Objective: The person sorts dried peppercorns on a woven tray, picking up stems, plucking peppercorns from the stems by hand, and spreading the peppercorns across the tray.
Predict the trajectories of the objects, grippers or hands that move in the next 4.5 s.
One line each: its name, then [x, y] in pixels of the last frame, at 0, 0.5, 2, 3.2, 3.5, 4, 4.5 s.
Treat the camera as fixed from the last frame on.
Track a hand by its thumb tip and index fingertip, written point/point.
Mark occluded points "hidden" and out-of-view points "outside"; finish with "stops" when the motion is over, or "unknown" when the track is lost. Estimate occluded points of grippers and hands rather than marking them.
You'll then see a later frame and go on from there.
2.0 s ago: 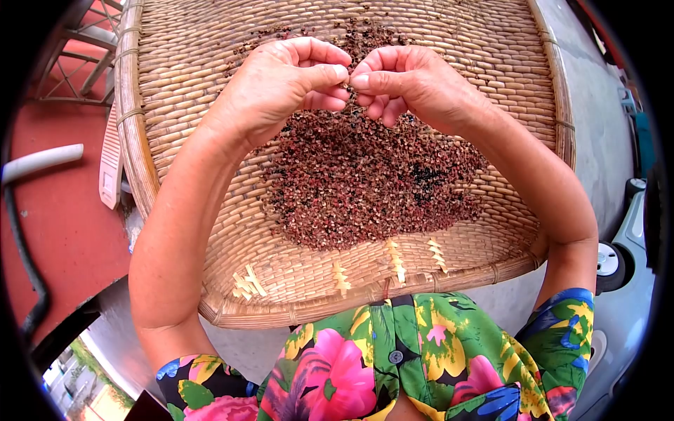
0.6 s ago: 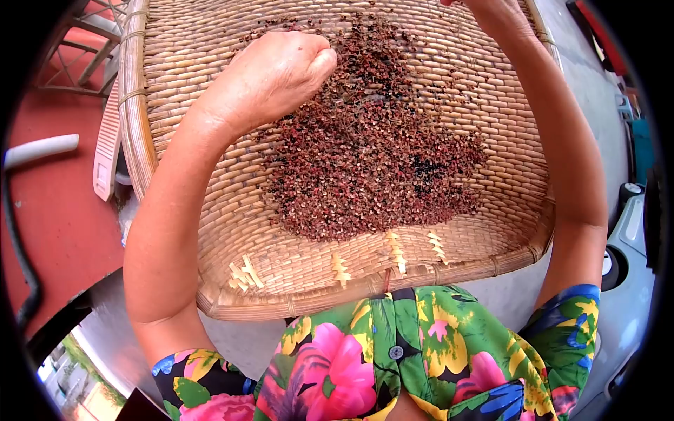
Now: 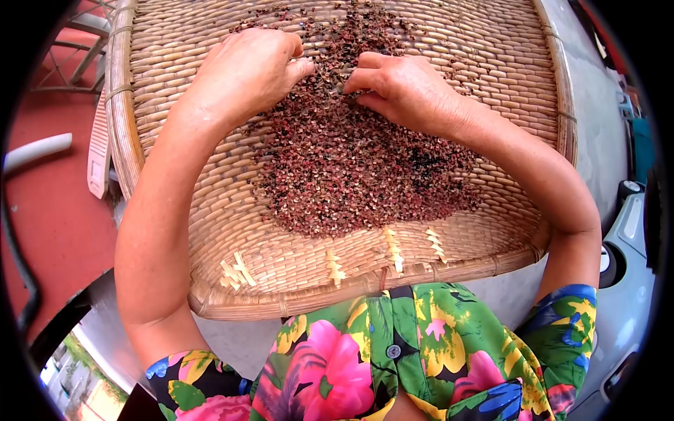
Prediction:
dried peppercorn sprig: hidden [355, 85] [366, 44] [365, 31] hidden hidden hidden
left hand: [302, 64]/[287, 53] [332, 57]/[332, 53] [372, 50]/[376, 65] [368, 30]/[371, 41] [320, 31]/[309, 40] [313, 37]/[290, 34] [328, 31]/[329, 44]
right hand: [364, 99]/[355, 91] [360, 83]/[370, 94] [375, 28]/[357, 48] [373, 18]/[366, 36] outside [356, 83]/[342, 71] [357, 66]/[360, 82]

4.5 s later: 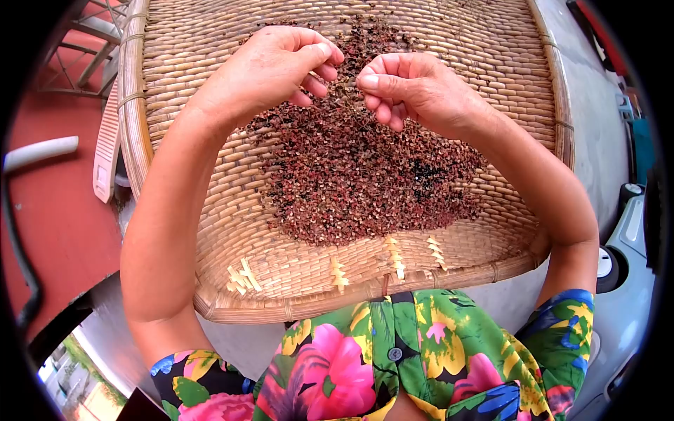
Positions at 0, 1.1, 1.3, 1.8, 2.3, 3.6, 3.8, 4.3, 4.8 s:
dried peppercorn sprig: hidden hidden hidden [351, 111] [363, 93] hidden hidden hidden hidden
left hand: [335, 48]/[335, 60] [299, 78]/[278, 76] [313, 81]/[289, 76] [328, 74]/[318, 77] [331, 73]/[328, 93] [336, 75]/[334, 83] [326, 67]/[321, 78] [316, 68]/[308, 73] [338, 32]/[348, 40]
right hand: [362, 82]/[365, 98] outside [387, 101]/[389, 90] [352, 103]/[357, 113] [366, 87]/[372, 102] outside unknown

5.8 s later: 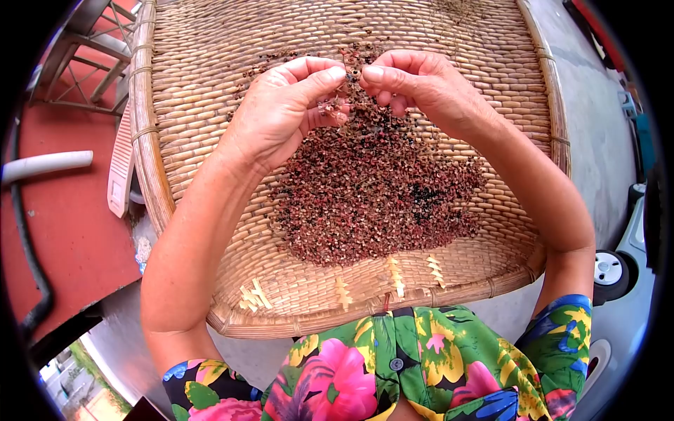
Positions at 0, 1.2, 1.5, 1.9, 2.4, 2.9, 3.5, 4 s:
dried peppercorn sprig: [351, 80] [355, 73] [357, 73] [360, 70] [361, 88] [355, 79] [345, 109] [367, 93]
left hand: [340, 73]/[345, 74] [341, 67]/[349, 68] [345, 76]/[350, 72] [345, 68]/[354, 64] [356, 73]/[357, 70] [342, 71]/[353, 67] [352, 84]/[364, 88] [364, 89]/[371, 90]
right hand: [368, 71]/[367, 88] [374, 52]/[360, 76] [366, 66]/[361, 74] [359, 78]/[368, 90] [362, 89]/[369, 98] [368, 74]/[374, 90] [377, 50]/[384, 70] [373, 55]/[376, 80]

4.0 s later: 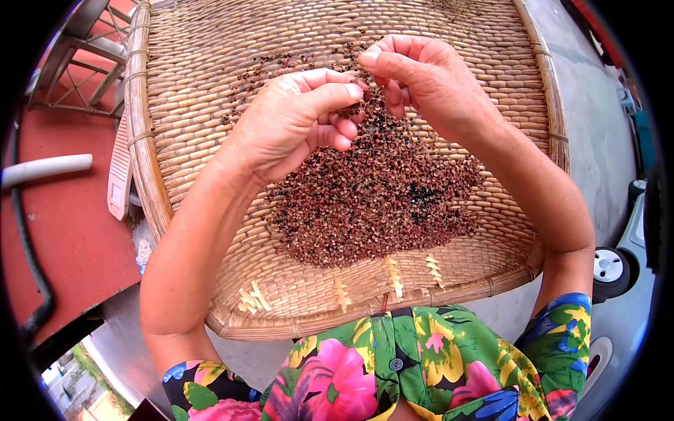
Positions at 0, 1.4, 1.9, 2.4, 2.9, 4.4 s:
dried peppercorn sprig: [360, 95] [358, 79] [359, 77] [354, 88] [346, 76] [357, 98]
left hand: [358, 91]/[364, 92] [353, 82]/[357, 89] [351, 80]/[357, 86] [348, 81]/[357, 86] [336, 74]/[347, 73] [359, 94]/[368, 105]
right hand: [365, 56]/[369, 81] [368, 56]/[365, 75] [363, 60]/[362, 79] [372, 50]/[370, 68] [359, 67]/[355, 71] [376, 41]/[377, 54]

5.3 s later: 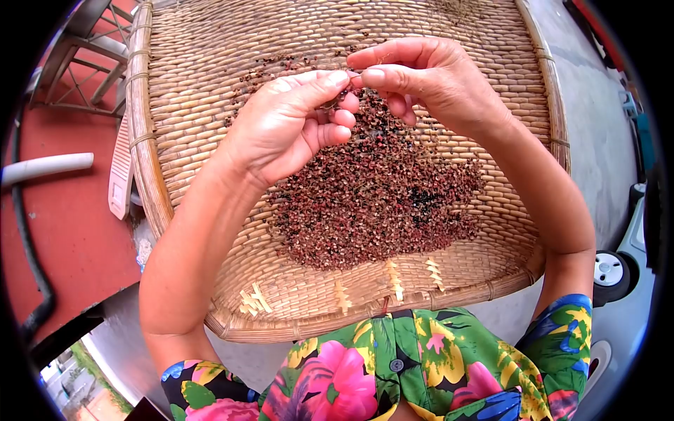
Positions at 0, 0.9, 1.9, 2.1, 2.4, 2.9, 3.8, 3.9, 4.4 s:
dried peppercorn sprig: [345, 84] [348, 129] [348, 125] [343, 131] [350, 107] [344, 100] [353, 113] [353, 124] [348, 123]
left hand: [334, 72]/[351, 84] [358, 94]/[378, 105] [364, 86]/[365, 118] [349, 84]/[372, 111] [355, 81]/[371, 98] [285, 29]/[378, 62] [329, 56]/[385, 82] [360, 91]/[382, 100] [360, 91]/[374, 103]
right hand: [369, 72]/[354, 70] [379, 54]/[378, 64] [370, 71]/[369, 81] [380, 56]/[378, 71] [370, 68]/[369, 77] outside [381, 81]/[376, 92] [380, 78]/[379, 92] [385, 66]/[374, 82]

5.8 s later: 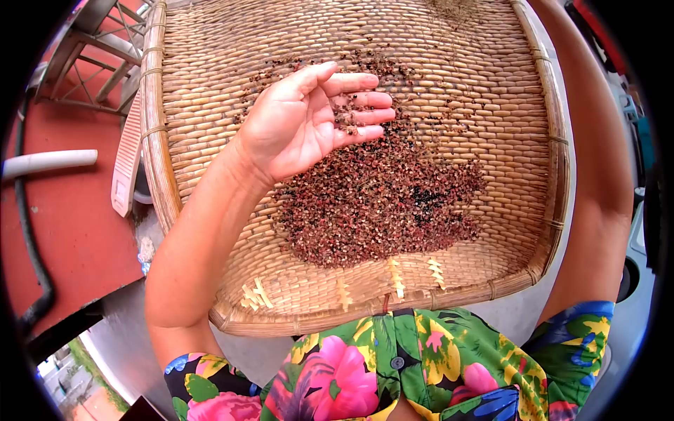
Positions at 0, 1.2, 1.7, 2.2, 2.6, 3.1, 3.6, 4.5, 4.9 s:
dried peppercorn sprig: hidden [367, 87] [365, 85] [373, 80] [370, 71] [362, 76] [362, 79] stops
left hand: [328, 63]/[379, 85] [326, 68]/[331, 62] [363, 88]/[363, 96] [361, 85]/[364, 90] [360, 72]/[366, 70] [346, 71]/[352, 68] [347, 72]/[358, 68] [351, 72]/[364, 72] [350, 69]/[364, 74]

